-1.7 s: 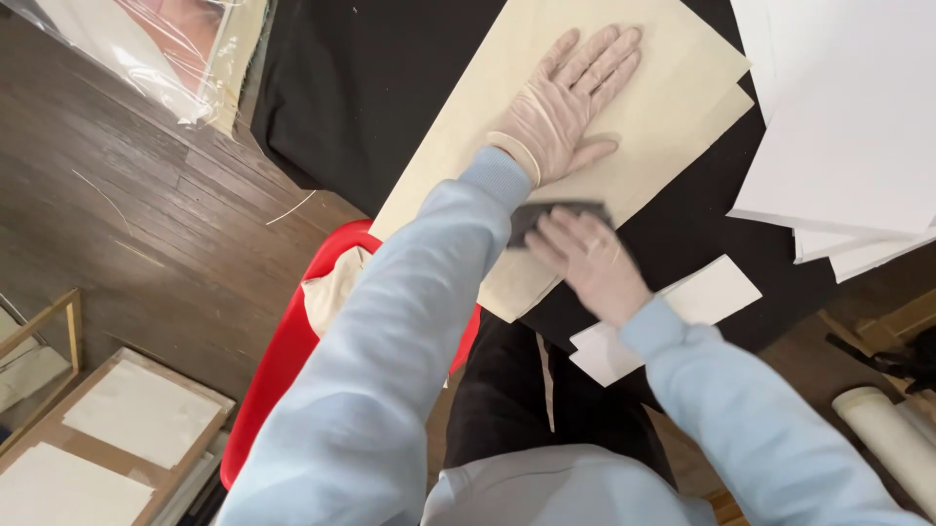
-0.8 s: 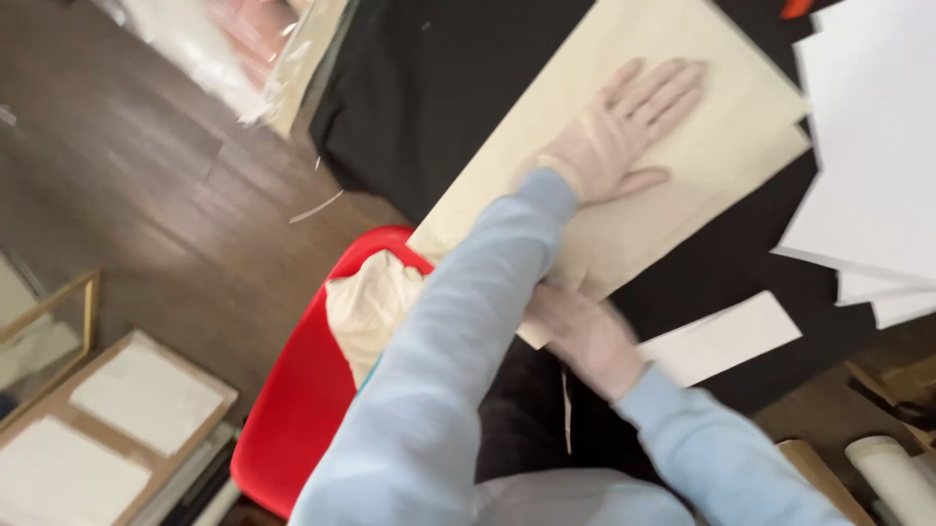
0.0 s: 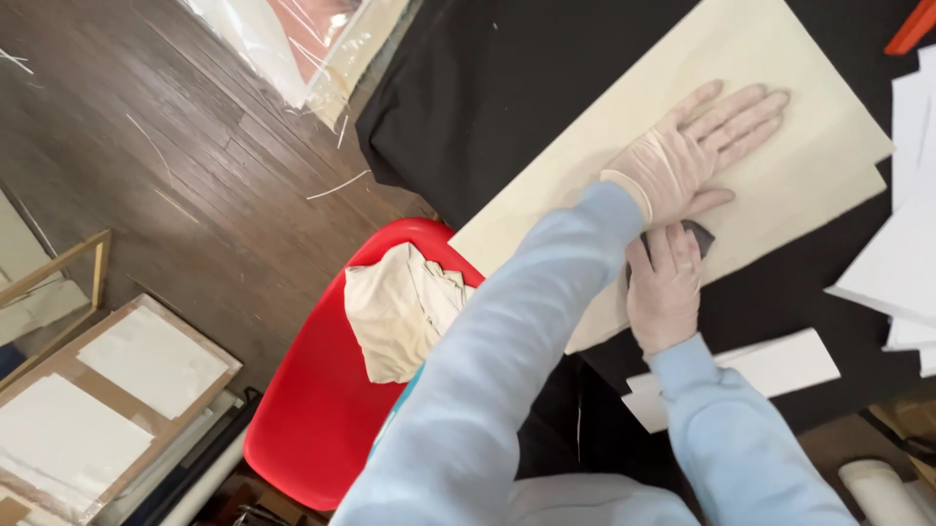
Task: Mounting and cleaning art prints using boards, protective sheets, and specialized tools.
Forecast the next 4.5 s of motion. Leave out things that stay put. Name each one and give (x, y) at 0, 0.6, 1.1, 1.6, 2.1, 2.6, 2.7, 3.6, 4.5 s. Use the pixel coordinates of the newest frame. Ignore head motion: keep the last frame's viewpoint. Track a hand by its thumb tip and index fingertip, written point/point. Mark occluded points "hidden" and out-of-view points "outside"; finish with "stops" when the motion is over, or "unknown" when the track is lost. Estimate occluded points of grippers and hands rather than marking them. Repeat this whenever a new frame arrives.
dark gray sock: (693, 240) (540, 192) (460, 302) (518, 299) (591, 296) (464, 242) (447, 207) (574, 240) (648, 139)
left hand: (733, 198)/(778, 108) (763, 212)/(819, 109) (740, 211)/(794, 106) (752, 217)/(801, 120) (640, 362)/(643, 301) (655, 367)/(651, 318) (642, 370)/(652, 325) (634, 363)/(635, 304) (624, 354)/(621, 294)
right hand: (636, 263)/(627, 233) (489, 298)/(481, 259) (479, 354)/(450, 321) (542, 387)/(534, 355) (624, 332)/(587, 308) (490, 271)/(455, 260) (470, 235)/(436, 220) (592, 275)/(565, 255) (662, 186)/(648, 151)

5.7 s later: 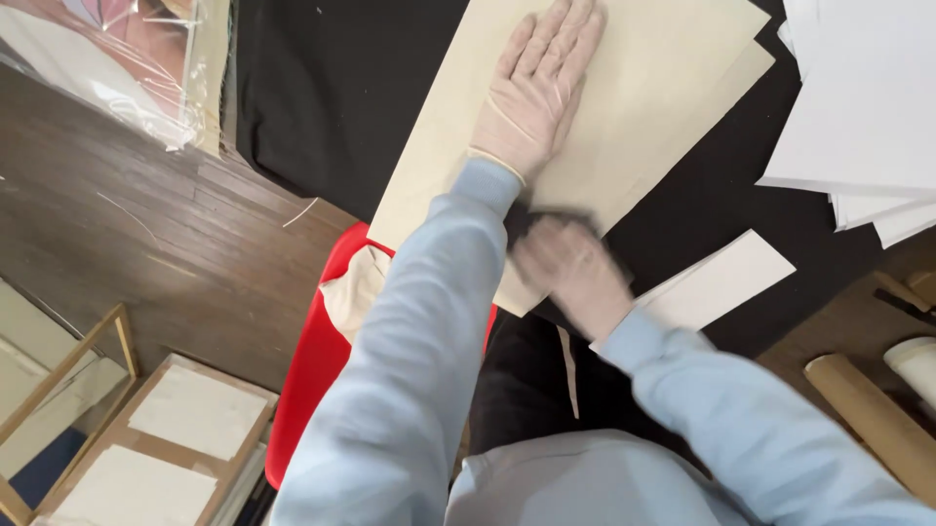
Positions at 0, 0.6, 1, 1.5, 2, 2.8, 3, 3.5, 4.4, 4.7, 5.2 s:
dark gray sock: (563, 234) (580, 160) (604, 197) (632, 244) (661, 291) (756, 198) (773, 206) (754, 276) stops
cream paper sheets: (578, 124) (578, 124) (578, 124) (578, 124) (558, 98) (301, 3) (291, 18) stops
pink art print mounted on board: hidden hidden hidden hidden hidden (542, 134) (542, 134) (581, 184) (574, 229) (561, 264) (522, 368)
left hand: (577, 79)/(594, 11) (574, 74)/(606, 10) (596, 87)/(621, 17) (588, 82)/(609, 10) (463, 158)/(399, 109) outside (252, 47)/outside (444, 226)/(439, 184) (424, 248)/(432, 214) (393, 303)/(405, 270) (352, 411)/(361, 382)
right hand: (548, 272)/(521, 243) (562, 200)/(553, 172) (466, 338)/(456, 329) (452, 275)/(450, 269) (669, 315)/(657, 276) (754, 240)/(766, 203) (712, 258)/(766, 209) (593, 311)/(610, 274) (604, 349)/(624, 305) (610, 401)/(630, 355) (618, 491)/(637, 453)

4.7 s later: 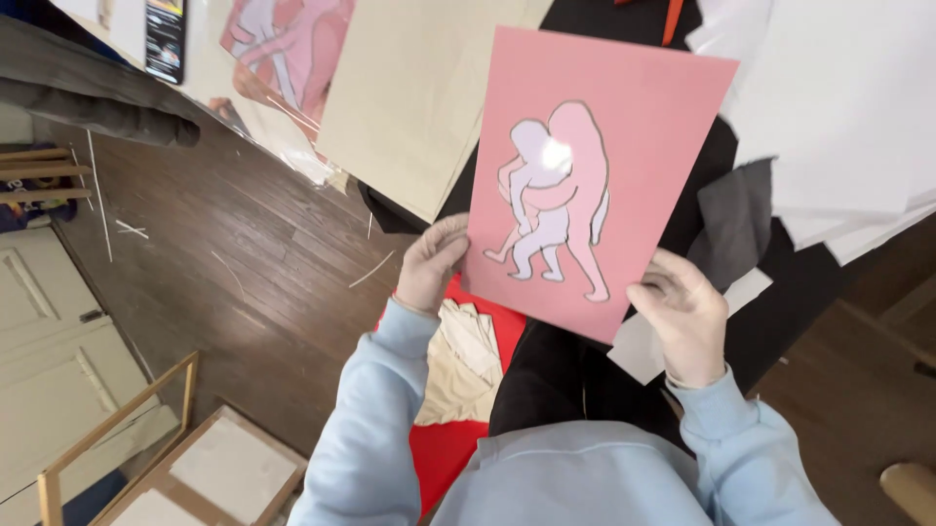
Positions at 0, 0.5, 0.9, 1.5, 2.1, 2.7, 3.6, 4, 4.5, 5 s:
pink art print mounted on board: (588, 178) (564, 204) (598, 225) (607, 207) (610, 176) (608, 200) (525, 317) (509, 354) (473, 344) (527, 238)
left hand: (463, 242)/(473, 220) (433, 291)/(442, 269) (444, 329)/(455, 304) (446, 321)/(451, 292) (434, 305)/(438, 258) (450, 318)/(436, 276) (488, 298)/(479, 253) (518, 322)/(515, 267) (499, 294)/(516, 242) (431, 286)/(419, 241)
right hand: (630, 291)/(642, 249) (638, 327)/(647, 281) (671, 359)/(688, 310) (694, 354)/(715, 304) (706, 328)/(748, 247) (714, 349)/(749, 287) outside outside outside (654, 347)/(662, 286)

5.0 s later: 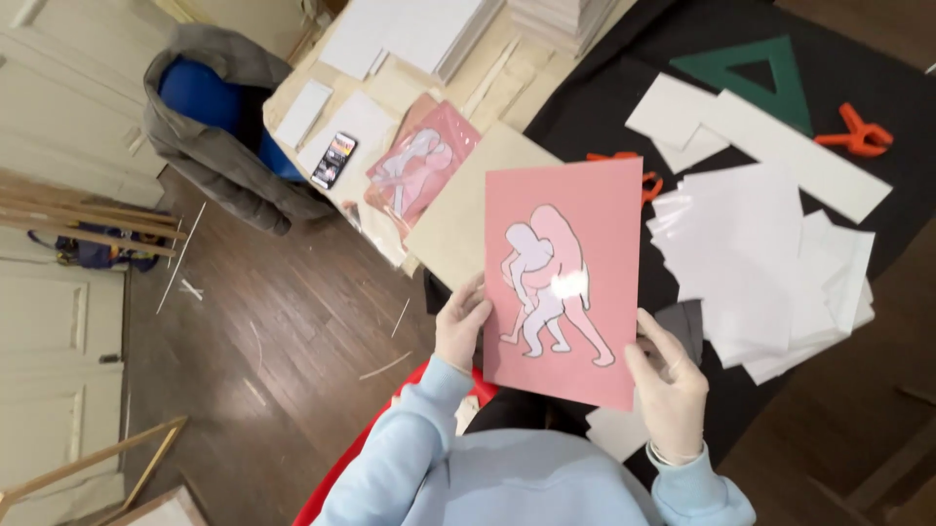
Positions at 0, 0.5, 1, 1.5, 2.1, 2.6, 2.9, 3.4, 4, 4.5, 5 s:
pink art print mounted on board: (562, 282) (592, 144) outside (596, 15) (587, 27) (589, 26) (585, 23) (587, 29) (587, 29) hidden hidden
white adhesive board with green grid backing: (427, 25) (427, 25) (427, 25) (427, 25) (427, 25) (427, 25) (427, 25) (432, 53) (410, 59) (561, 318) (574, 375)
left hand: (488, 302)/(486, 274) (498, 190)/(500, 168) outside (538, 7)/(537, 14) (537, 20)/(532, 16) (545, 35)/(538, 5) (540, 30)/(534, 2) (409, 111)/(398, 127) (390, 128)/(388, 125) (502, 358)/(517, 341) (527, 422)/(537, 410)
right hand: (631, 344)/(641, 309) (610, 222)/(632, 183) (627, 14)/outside (621, 31)/(634, 2) (618, 50)/(646, 25) (614, 45)/(632, 22) (616, 42)/(636, 21) (622, 196)/(626, 186) (616, 260)/(617, 255) (685, 426)/(686, 411) (609, 507)/(620, 489)

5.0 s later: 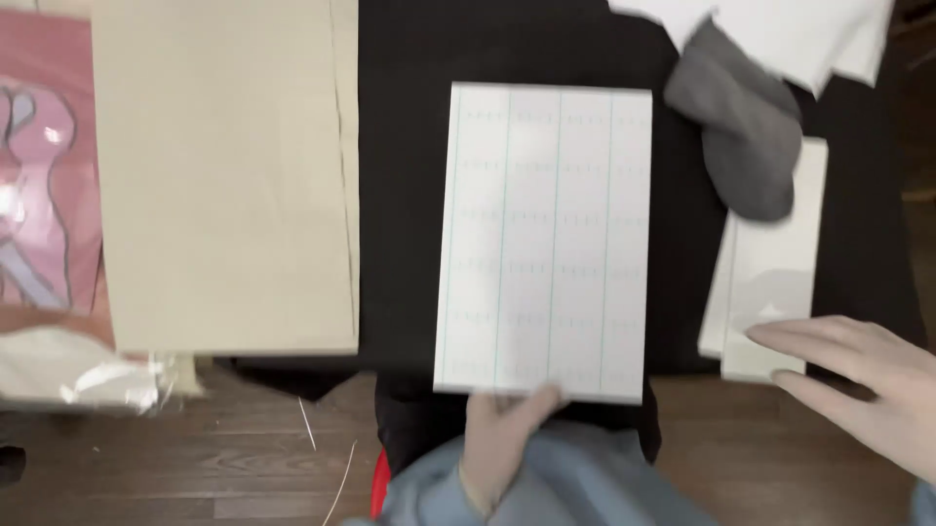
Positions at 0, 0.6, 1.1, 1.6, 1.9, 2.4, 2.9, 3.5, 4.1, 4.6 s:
white adhesive board with green grid backing: (546, 241) (514, 268) (529, 258) (529, 269) (524, 278) (520, 276) (527, 273) (525, 263) (515, 255) (523, 260)
left hand: (551, 389)/(544, 353) (493, 411)/(499, 341) (511, 397)/(514, 318) (487, 416)/(500, 319) (433, 408)/(457, 320) (425, 406)/(463, 322) (430, 400)/(468, 320) (446, 395)/(467, 310) (451, 375)/(463, 302) (504, 397)/(466, 304)
right hand: (779, 375)/(760, 332) (573, 412)/(578, 342) (564, 403)/(569, 349) (574, 408)/(569, 348) (575, 405)/(568, 346) (586, 401)/(572, 341) (590, 404)/(572, 344) (596, 385)/(583, 338) (601, 369)/(593, 353) (600, 357)/(604, 348)

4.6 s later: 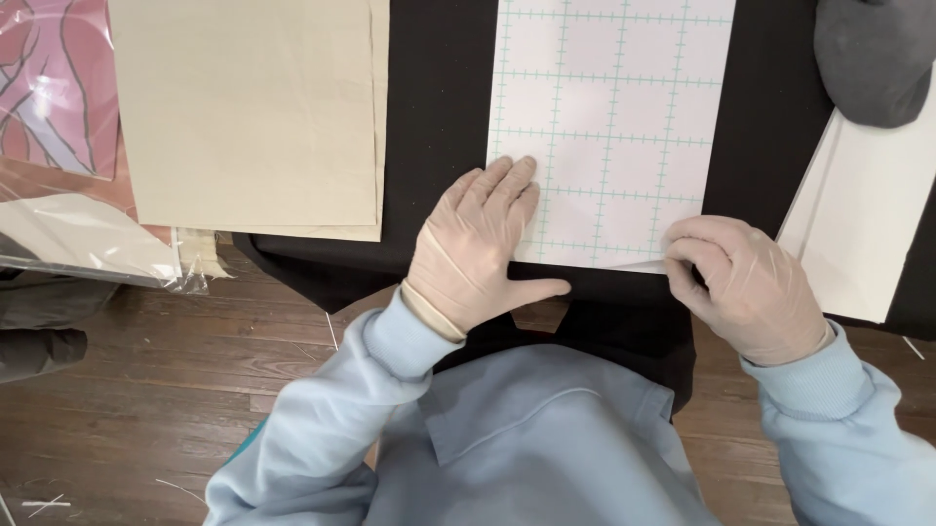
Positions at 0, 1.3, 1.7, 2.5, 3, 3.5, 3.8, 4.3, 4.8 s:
white adhesive board with green grid backing: (607, 111) (596, 117) (603, 119) (598, 125) (600, 130) (600, 128) (604, 129) stops
left hand: (562, 289)/(530, 185) (582, 355)/(574, 314) (599, 349)/(587, 269) (600, 333)/(583, 251) (587, 321)/(580, 251) (586, 328)/(580, 249) stops
right hand: (671, 260)/(678, 246) (669, 258)/(676, 252) (673, 257)/(680, 251) (640, 307)/(641, 282) (606, 319)/(611, 261) (591, 325)/(608, 260) (591, 326)/(602, 263) (589, 328)/(607, 260) (584, 325)/(612, 256)

